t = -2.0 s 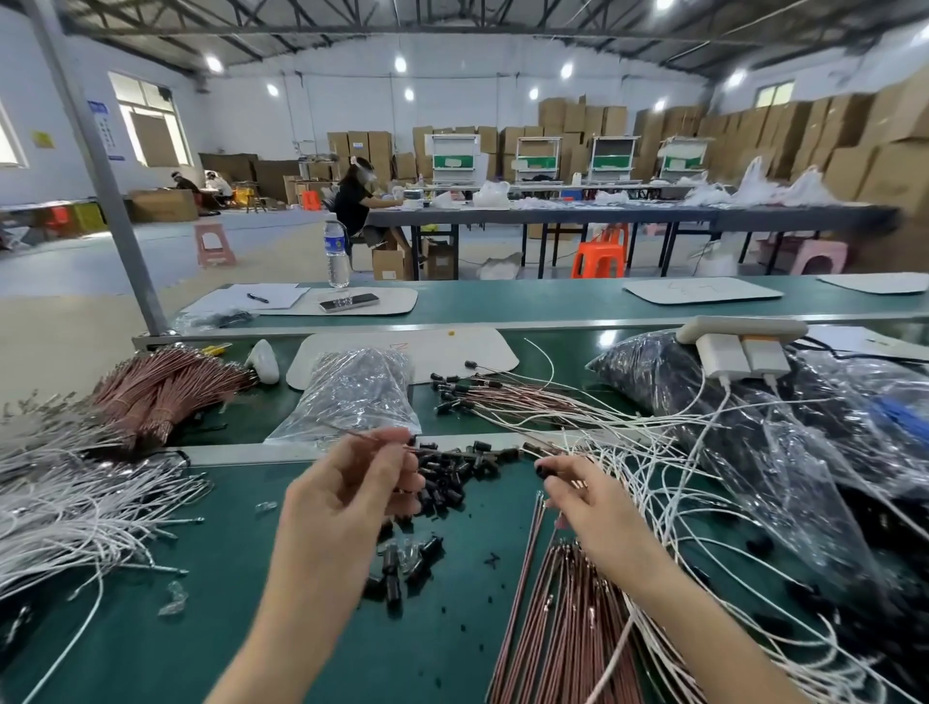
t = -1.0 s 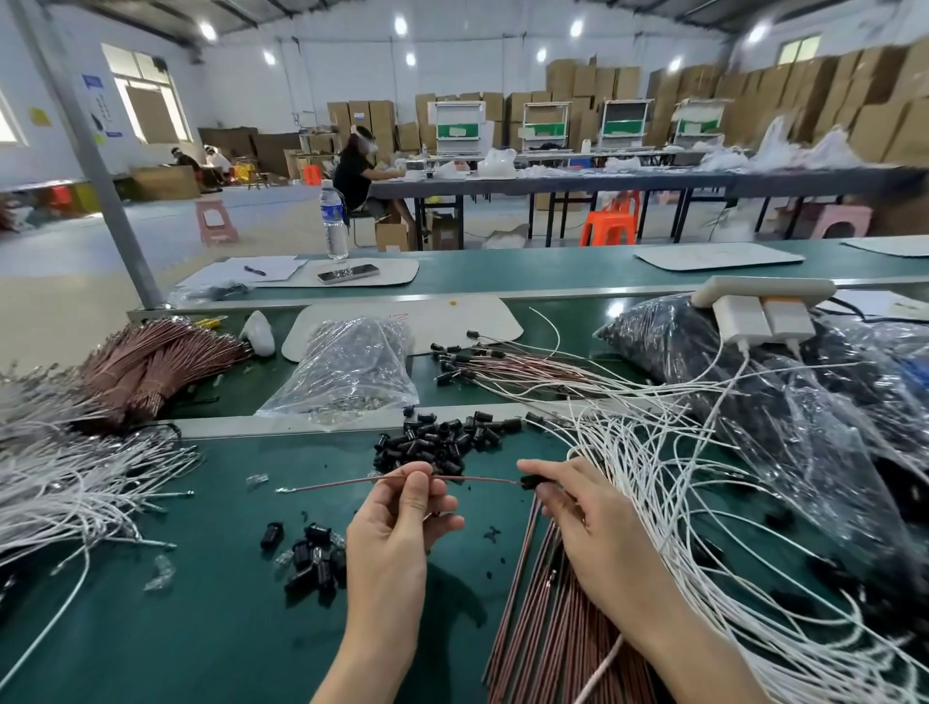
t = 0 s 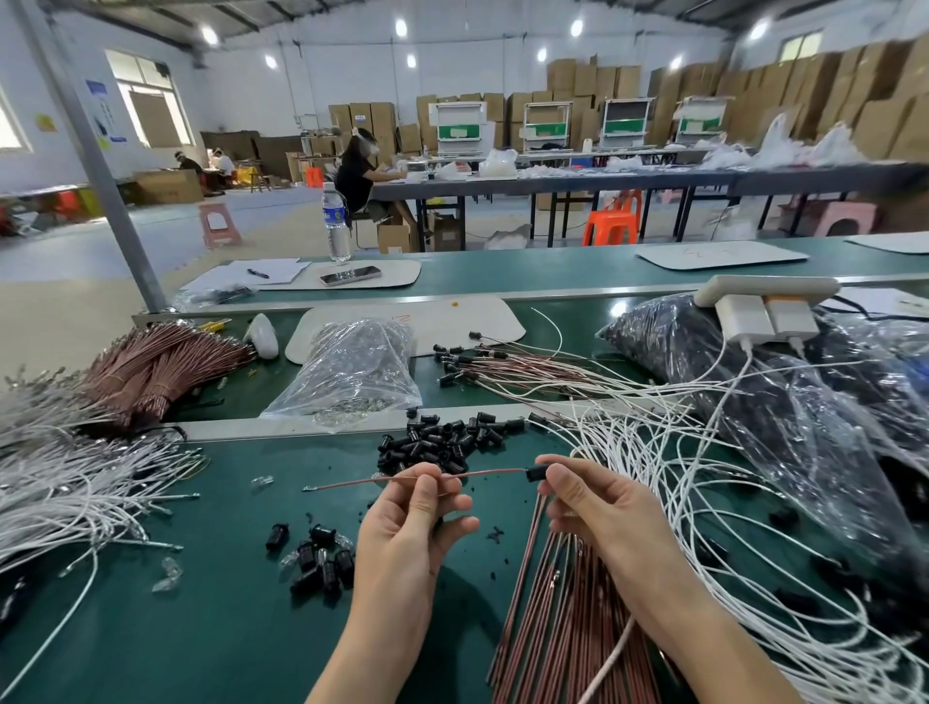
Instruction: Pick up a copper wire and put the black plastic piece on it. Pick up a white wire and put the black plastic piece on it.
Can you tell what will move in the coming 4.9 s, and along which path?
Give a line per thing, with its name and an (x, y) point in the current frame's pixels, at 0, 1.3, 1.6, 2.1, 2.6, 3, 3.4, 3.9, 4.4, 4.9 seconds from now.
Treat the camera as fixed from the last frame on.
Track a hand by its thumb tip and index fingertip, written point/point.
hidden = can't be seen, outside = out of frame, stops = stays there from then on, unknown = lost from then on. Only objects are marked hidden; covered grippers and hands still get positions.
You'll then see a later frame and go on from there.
copper-brown wire: (428, 476) (500, 472) (538, 466) (629, 442) (626, 448) (677, 440) (739, 437) (683, 443) (636, 454) (608, 461)
black plastic sleeve: (536, 473) (530, 473) (542, 466) (623, 446) (618, 454) (688, 435) (724, 441) (683, 441) (636, 452) (608, 459)
copper-brown wire: hidden hidden hidden hidden (485, 515) (552, 514) (508, 570) stops
white wire: hidden hidden hidden hidden hidden hidden hidden (463, 435) (386, 498) (388, 499)
left hand: (431, 481)/(444, 472) (452, 484)/(456, 478) (480, 490)/(467, 469) (521, 539)/(514, 537) (481, 484)/(490, 479) (567, 484)/(559, 500) (592, 467)/(583, 483) (350, 327)/(364, 351) (477, 528)/(477, 493) (494, 499)/(494, 499)
right hand: (554, 474)/(535, 458) (546, 480)/(527, 461) (553, 470)/(532, 459) (626, 446)/(613, 415) (615, 448)/(601, 425) (689, 430)/(683, 399) (720, 435)/(720, 406) (685, 441)/(677, 407) (638, 446)/(625, 425) (612, 459)/(601, 434)

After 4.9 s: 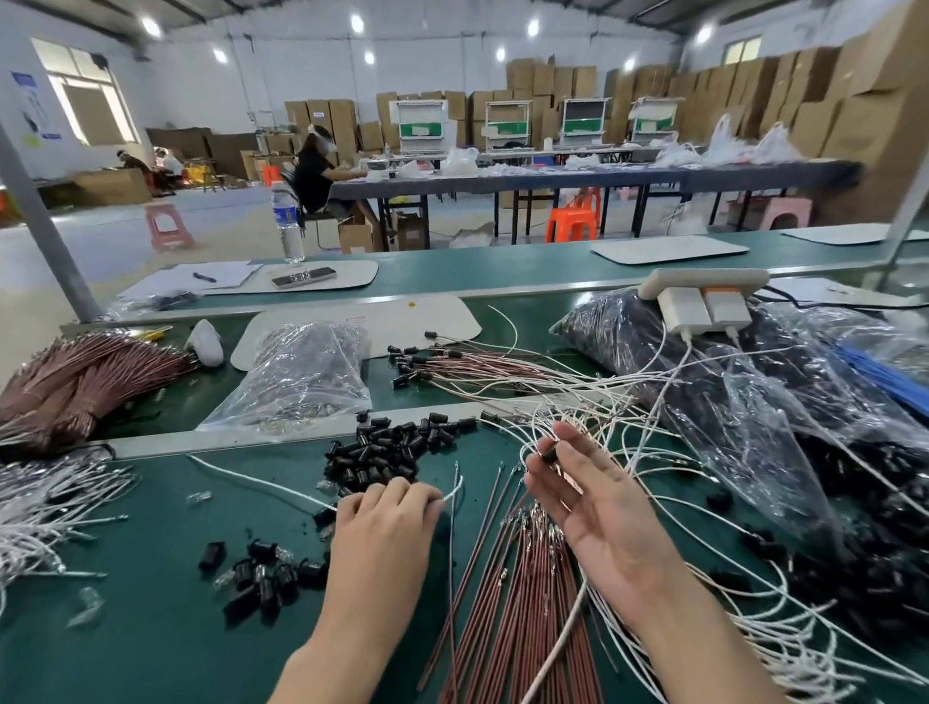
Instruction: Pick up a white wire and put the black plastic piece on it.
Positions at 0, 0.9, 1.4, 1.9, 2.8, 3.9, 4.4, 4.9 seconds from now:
copper-brown wire: (552, 456) (524, 488) (541, 497) (537, 484) (543, 485) (544, 475) (538, 474) (535, 477)
black plastic sleeve: (552, 454) (525, 472) (542, 486) hidden hidden hidden hidden hidden
white wire: (332, 508) (376, 526) (375, 525) (376, 524) (367, 538) (363, 536) (351, 532) (342, 527)
left hand: (442, 501)/(443, 500) (472, 520)/(483, 513) (470, 514)/(479, 506) (473, 515)/(482, 508) (468, 507)/(470, 518) (465, 507)/(469, 513) (463, 515)/(450, 535) (440, 513)/(424, 531)
right hand: (555, 453)/(544, 429) (531, 464)/(502, 455) (533, 472)/(523, 462) (504, 472)/(495, 479) (522, 462)/(529, 479) (495, 479)/(489, 498) (492, 487)/(514, 527) (501, 488)/(542, 518)

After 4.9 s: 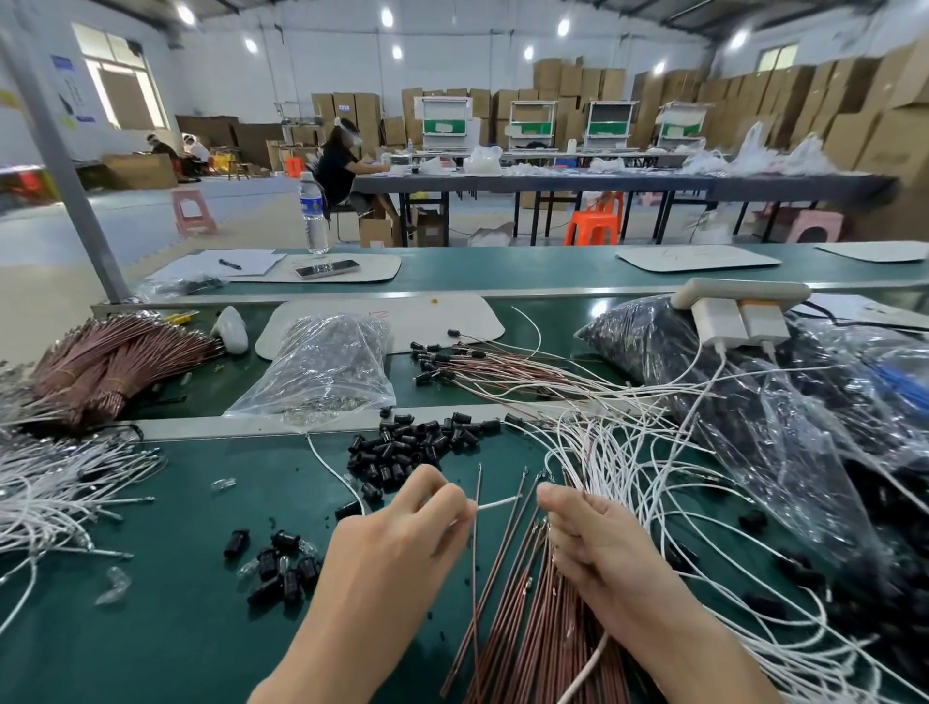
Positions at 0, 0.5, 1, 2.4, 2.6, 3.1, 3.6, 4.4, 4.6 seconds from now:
copper-brown wire: (568, 485) (569, 489) (570, 483) (546, 482) (544, 482) stops
black plastic sleeve: hidden (568, 497) (573, 476) (534, 491) (532, 491) (534, 490) (531, 494) stops
white wire: (372, 523) (384, 546) (384, 548) (377, 551) (377, 551) (375, 556) stops
left hand: (470, 515)/(453, 532) (506, 523)/(497, 535) (504, 519)/(499, 528) (508, 524)/(494, 541) (507, 525)/(490, 541) (510, 528)/(495, 546) (509, 539)/(492, 552) stops
right hand: (532, 493)/(574, 526) (567, 475)/(540, 451) (579, 462)/(564, 446) (545, 481)/(525, 462) (541, 484)/(522, 465) (541, 488)/(523, 461) (539, 490)/(518, 464) stops

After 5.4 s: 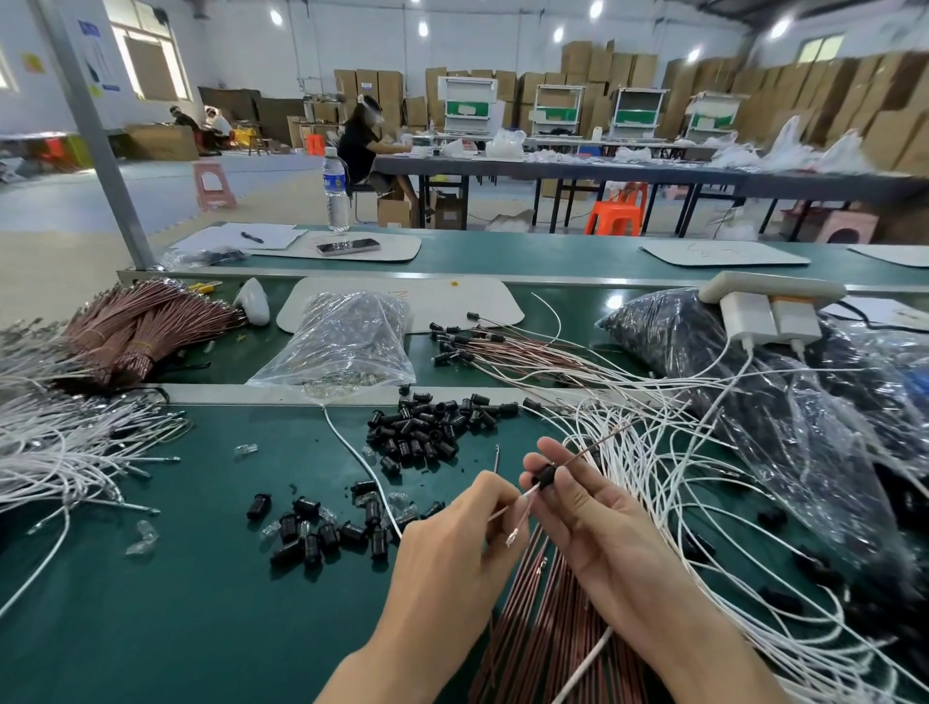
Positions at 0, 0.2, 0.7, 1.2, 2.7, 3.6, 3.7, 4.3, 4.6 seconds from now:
copper-brown wire: (556, 467) (556, 470) (556, 469) (553, 471) (542, 478) (554, 474) (552, 476) (557, 483) (526, 469)
black plastic sleeve: (544, 475) (545, 476) (544, 477) (541, 478) (527, 493) (537, 486) (535, 489) (523, 491) (500, 471)
white wire: (401, 537) (401, 538) (394, 535) (392, 536) (405, 548) (406, 532) (405, 531) (401, 526) (423, 490)
left hand: (536, 513)/(519, 523) (535, 519)/(521, 521) (520, 511)/(507, 524) (513, 509)/(497, 525) (522, 505)/(515, 518) (526, 508)/(521, 514) (526, 510)/(520, 514) (536, 513)/(532, 467) (496, 483)/(498, 458)
right hand: (555, 479)/(531, 452) (556, 480)/(531, 450) (556, 477)/(531, 454) (552, 477)/(530, 455) (533, 488)/(523, 452) (547, 493)/(540, 447) (546, 499)/(535, 455) (541, 491)/(521, 475) (590, 458)/(569, 454)

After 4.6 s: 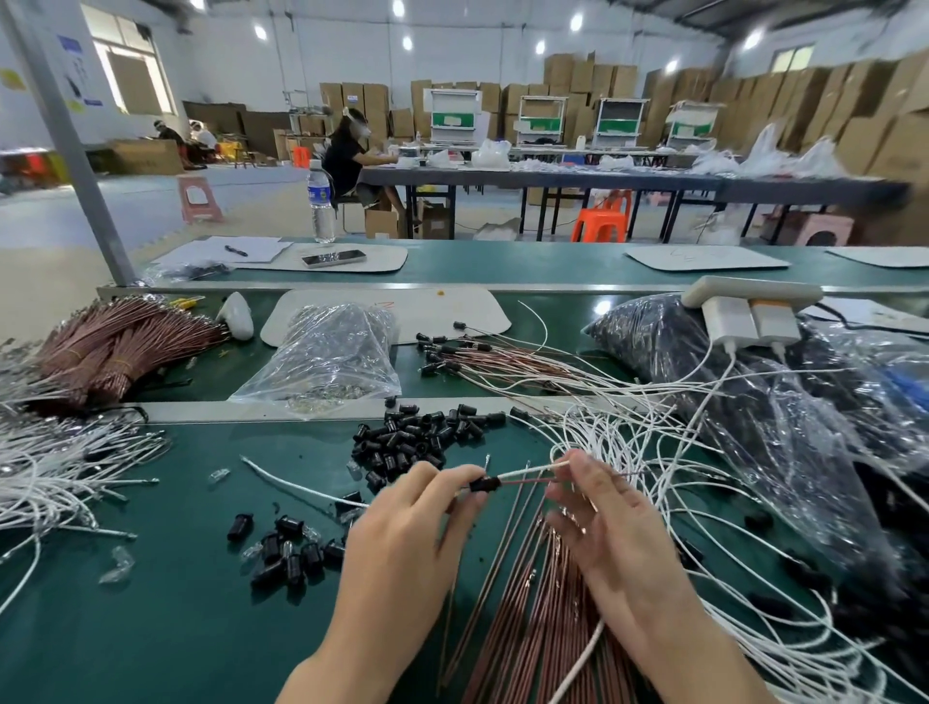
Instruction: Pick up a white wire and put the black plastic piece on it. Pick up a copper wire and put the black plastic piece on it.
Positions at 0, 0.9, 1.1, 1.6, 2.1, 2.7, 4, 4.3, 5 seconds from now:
copper-brown wire: (511, 480) (455, 435) (491, 454) (616, 499) (643, 488) (640, 467) (601, 465) (606, 470) (627, 470)
black plastic sleeve: (485, 483) (423, 448) (464, 465) (557, 497) (585, 479) (585, 472) (540, 485) (546, 490) (566, 484)
white wire: (406, 505) (425, 445) (466, 461) (611, 481) (634, 475) (633, 462) (598, 457) (604, 464) (624, 464)
left hand: (480, 496)/(482, 470) (416, 467)/(431, 447) (460, 486)/(479, 471) (508, 518)/(511, 514) (496, 506)/(503, 495) (510, 517)/(509, 497) (498, 506)/(502, 523) (504, 506)/(508, 525) (372, 502)/(398, 465)
right hand: (574, 467)/(554, 464) (667, 439)/(615, 437) (515, 489)/(481, 482) (569, 466)/(543, 453) (544, 487)/(539, 461) (532, 495)/(530, 463) (554, 476)/(516, 464) (524, 506)/(515, 468) (538, 504)/(531, 467)

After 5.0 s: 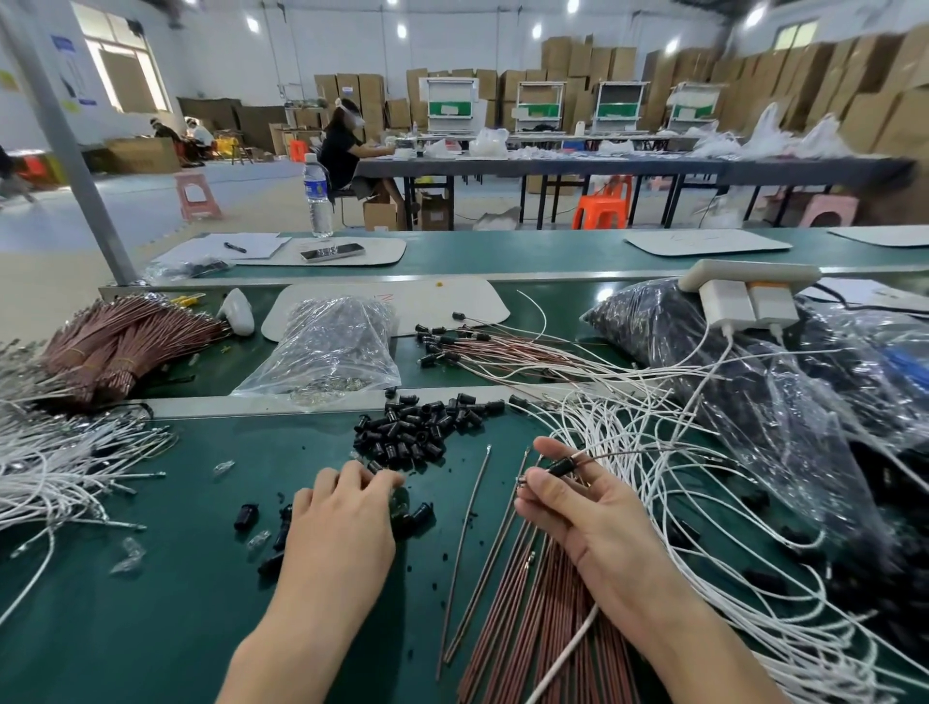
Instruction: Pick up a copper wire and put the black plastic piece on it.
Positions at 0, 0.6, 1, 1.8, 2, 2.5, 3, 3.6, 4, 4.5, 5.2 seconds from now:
copper-brown wire: (621, 451) (625, 455) (624, 457) (622, 452) (620, 451) (619, 451) (610, 456) (584, 461) (596, 471) (583, 472) (539, 442)
black plastic sleeve: (562, 467) (563, 467) (560, 470) (561, 468) (561, 468) (555, 470) (548, 477) (513, 479) (509, 484) (480, 495) (402, 440)
white wire: (618, 446) (620, 450) (619, 452) (619, 449) (617, 448) (616, 448) (607, 452) (584, 458) (596, 468) (583, 469) (539, 439)
small clear plastic insert: hidden (435, 447) (506, 478) (514, 485) (515, 485) (515, 485) (507, 502) (487, 489) (489, 488) hidden hidden
left hand: (374, 489)/(399, 453) (446, 457)/(453, 439) (499, 485)/(507, 464) (506, 490)/(512, 488) (505, 491)/(511, 490) (510, 490)/(512, 482) (513, 512)/(510, 500) (499, 499)/(500, 489) (499, 504)/(504, 484) (508, 494)/(498, 494) (419, 439)/(431, 435)
right hand: (534, 487)/(528, 452) (537, 484)/(528, 449) (535, 485)/(527, 449) (532, 480)/(529, 449) (531, 478)/(531, 448) (526, 478)/(523, 453) (523, 495)/(516, 454) (527, 468)/(486, 467) (525, 474)/(486, 471) (515, 485)/(501, 488) (583, 443)/(562, 434)

